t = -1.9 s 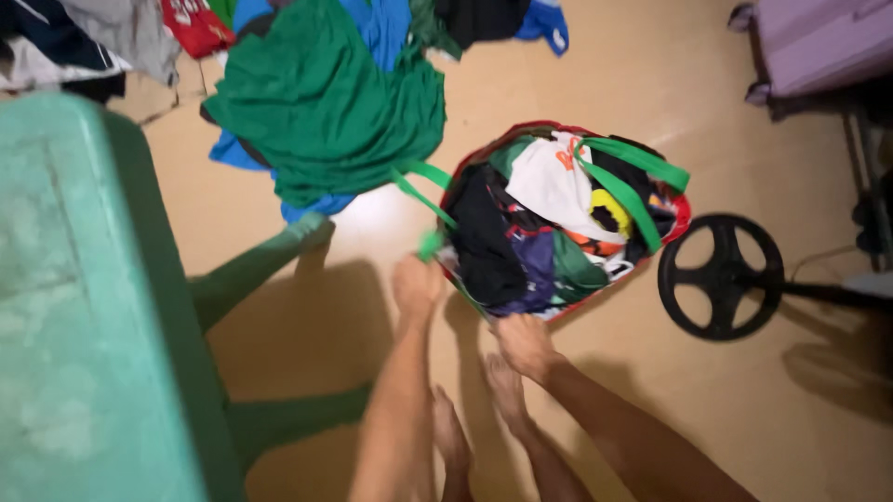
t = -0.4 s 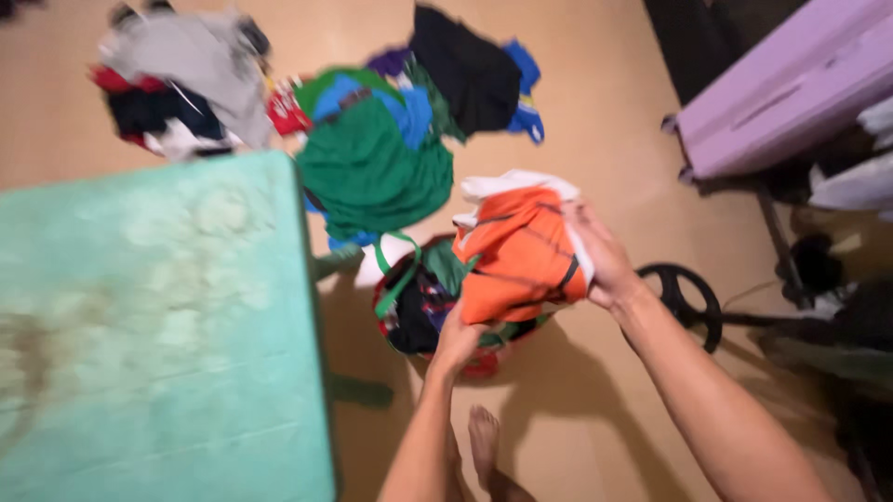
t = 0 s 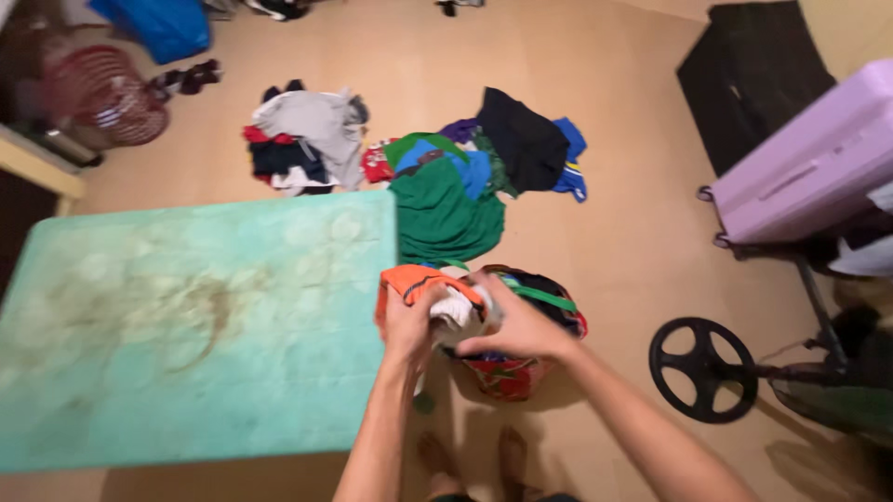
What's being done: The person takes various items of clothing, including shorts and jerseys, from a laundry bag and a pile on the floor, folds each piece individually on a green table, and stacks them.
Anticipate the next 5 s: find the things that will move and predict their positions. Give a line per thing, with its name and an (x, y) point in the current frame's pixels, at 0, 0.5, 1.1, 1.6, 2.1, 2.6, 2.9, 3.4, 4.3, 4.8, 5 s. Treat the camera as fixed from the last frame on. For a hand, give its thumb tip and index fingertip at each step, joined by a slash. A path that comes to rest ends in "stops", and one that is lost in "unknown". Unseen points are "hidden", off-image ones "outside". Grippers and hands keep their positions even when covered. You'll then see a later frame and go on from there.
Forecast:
white shorts with orange basketball print: (435, 304) (303, 297) (178, 223) (160, 211) (40, 262) (260, 337) (271, 343) (277, 336) (217, 317) (304, 323) (316, 329)
left hand: (441, 287)/(432, 272) (238, 257)/(212, 236) (11, 191)/(23, 159) outside outside (193, 318)/(167, 297) (187, 421)/(172, 423) (165, 420)/(158, 416) (157, 409)/(156, 391) (360, 401)/(359, 363) (285, 397)/(267, 391)
right hand: (470, 337)/(467, 285) (267, 269)/(257, 251) (309, 178)/(275, 162) (252, 119)/(258, 112) (202, 193)/(230, 203) (351, 278)/(366, 257) (388, 360)/(417, 338) (400, 358)/(422, 356) (218, 266)/(215, 270) (365, 271)/(338, 252) (383, 324)/(410, 314)

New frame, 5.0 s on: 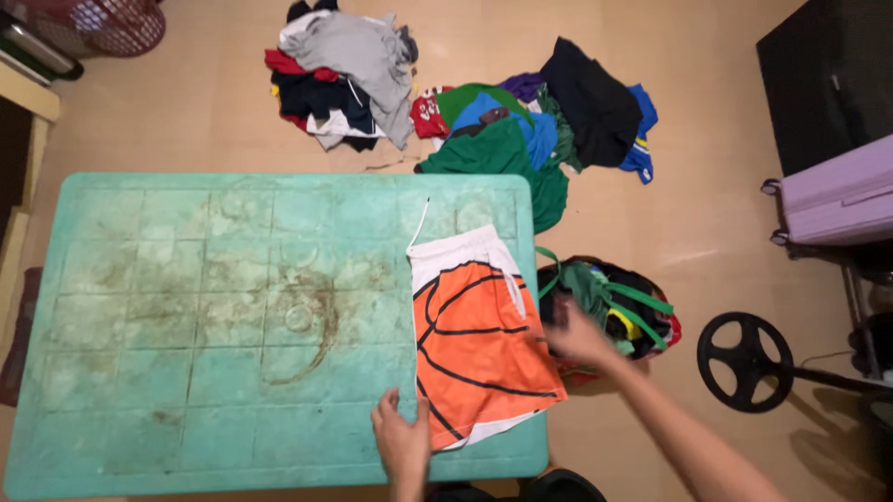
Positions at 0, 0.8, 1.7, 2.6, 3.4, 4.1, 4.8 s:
white shorts with orange basketball print: (477, 342) (482, 321) (407, 272) (170, 220) stops
dark green shorts with white waistband: (586, 290) (586, 290) (586, 290) (586, 290) (588, 312) (635, 309) (432, 290)
left hand: (428, 402)/(404, 392) (419, 360)/(404, 336) (379, 279)/(361, 272) (272, 236)/(247, 214) (578, 331)/(572, 325) (645, 335)/(631, 306) (407, 296)/(409, 244)
right hand: (531, 333)/(553, 322) (558, 327)/(560, 305) (440, 282)/(445, 270) (307, 243)/(312, 225) (615, 360)/(622, 352) (683, 304)/(665, 285) (599, 278)/(597, 222)

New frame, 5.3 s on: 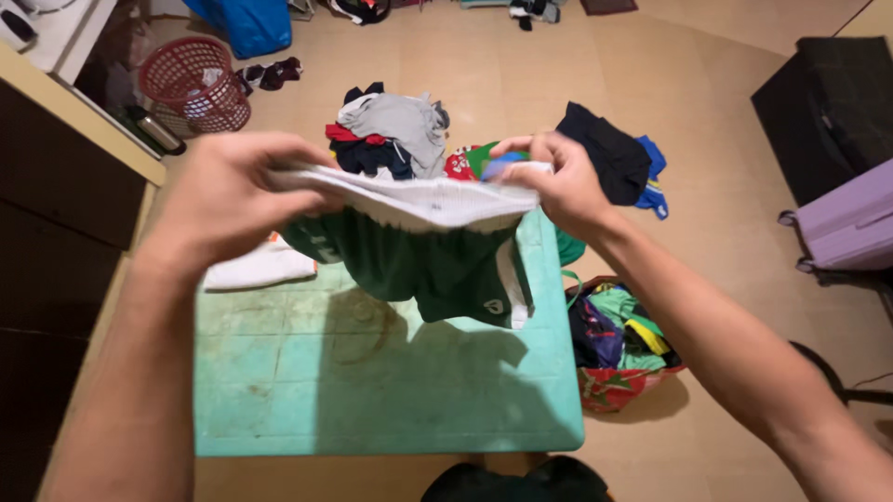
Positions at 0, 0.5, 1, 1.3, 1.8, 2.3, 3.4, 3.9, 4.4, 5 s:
dark green shorts with white waistband: (426, 244) (417, 267) (440, 185) (420, 188) (455, 218) (471, 272) (406, 282) (263, 262) (250, 233) (246, 234)
left hand: (324, 198)/(328, 169) (337, 187)/(320, 176) (444, 171)/(429, 134) (410, 135)/(415, 105) (431, 260)/(444, 239) (450, 322)/(444, 298) (361, 250)/(350, 247) (202, 227)/(197, 225) (188, 255)/(198, 237) (246, 220)/(225, 193)
right hand: (502, 174)/(533, 179) (483, 176)/(493, 171) (472, 167)/(452, 160) (468, 148)/(456, 111) (510, 250)/(500, 219) (503, 319)/(503, 286) (435, 254)/(437, 249) (282, 222)/(290, 216) (297, 239)/(268, 229) (266, 283)/(265, 247)

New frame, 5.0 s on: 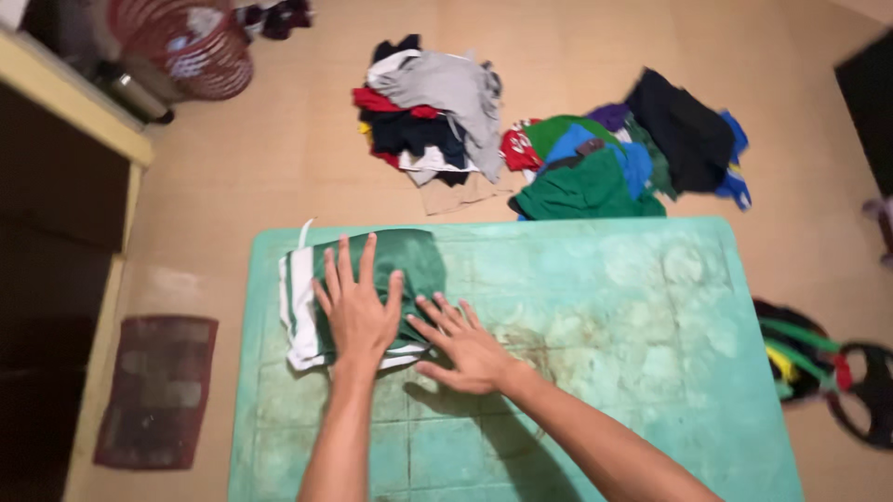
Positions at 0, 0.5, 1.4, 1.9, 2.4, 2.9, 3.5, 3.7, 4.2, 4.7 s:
purple shorts with red trim: (734, 374) (734, 374) (819, 400) (841, 376) (650, 361) (699, 303) (689, 385) (698, 393) outside (571, 382)
left hand: (396, 281)/(369, 245) (569, 312)/(558, 284) (766, 420)/(752, 378) (887, 318)/(852, 323) (581, 356)/(539, 339) (714, 367)/(688, 341) (776, 465)/(757, 429) outside/(741, 487) (783, 491)/(737, 459) (514, 407)/(467, 387)
right hand: (432, 369)/(420, 316) (785, 437)/(782, 440) (887, 406)/(852, 395) outside (824, 369)/(792, 309) (889, 298)/outside outside outside/(880, 404) outside/(856, 356) (683, 372)/(707, 365)

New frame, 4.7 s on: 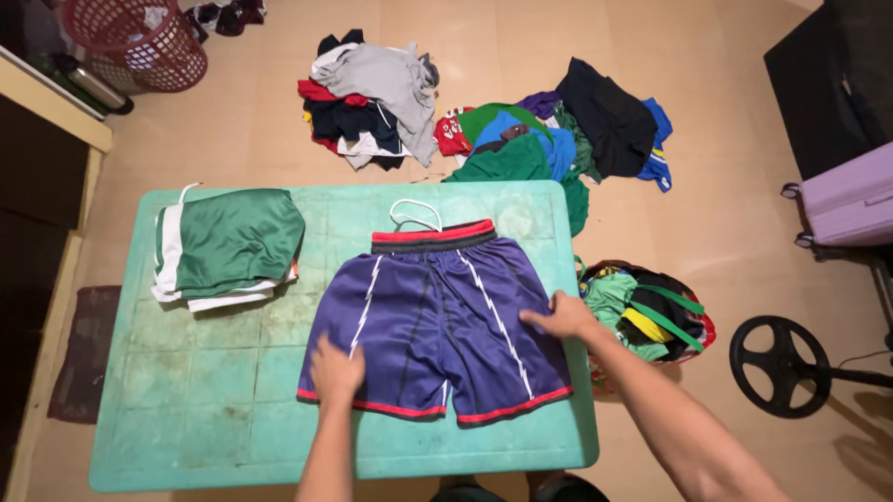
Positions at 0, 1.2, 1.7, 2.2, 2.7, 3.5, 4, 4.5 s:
purple shorts with red trim: (435, 328) (434, 336) (459, 337) (492, 332) (493, 334) (476, 296) (462, 264) (461, 272)
left hand: (363, 344)/(323, 328) (321, 403)/(311, 400) (411, 452)/(403, 423) (507, 401)/(494, 382) (462, 410)/(444, 406) (425, 298)/(387, 279) (449, 286)/(418, 278) (446, 281)/(441, 280)
right hand: (525, 313)/(555, 309) (374, 270)/(343, 257) (420, 248)/(407, 245) (526, 278)/(523, 260) (546, 384)/(571, 373) (533, 272)/(537, 252) (496, 273)/(508, 252) (480, 274)/(501, 264)

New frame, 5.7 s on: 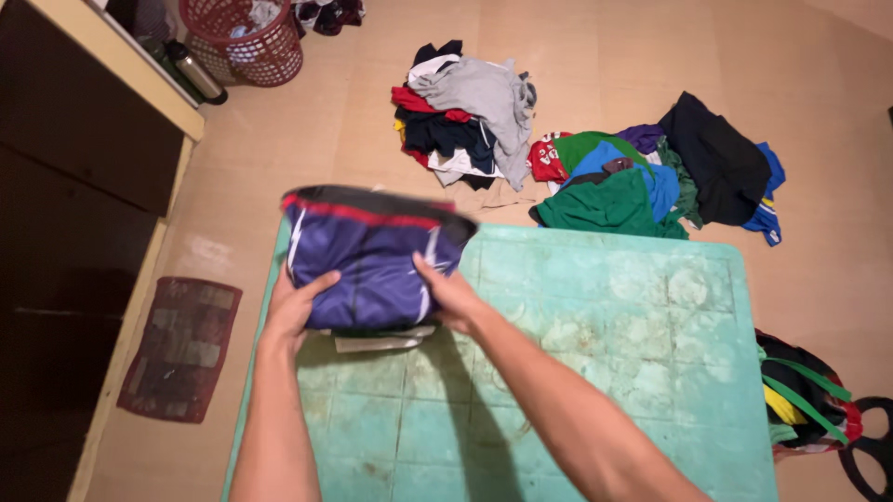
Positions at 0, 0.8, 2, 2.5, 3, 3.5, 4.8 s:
purple shorts with red trim: (370, 265) (392, 278) stops
black shorts with yellow waistband: (786, 404) (786, 404) outside outside (816, 304) outside (784, 356)
left hand: (338, 282)/(316, 258) (591, 352)/(581, 312) outside outside (620, 243)/(650, 203) (616, 318)/(664, 320) (804, 302)/(852, 247)
right hand: (422, 265)/(413, 268) (745, 389)/(732, 388) outside outside outside outside (823, 317)/(863, 256)

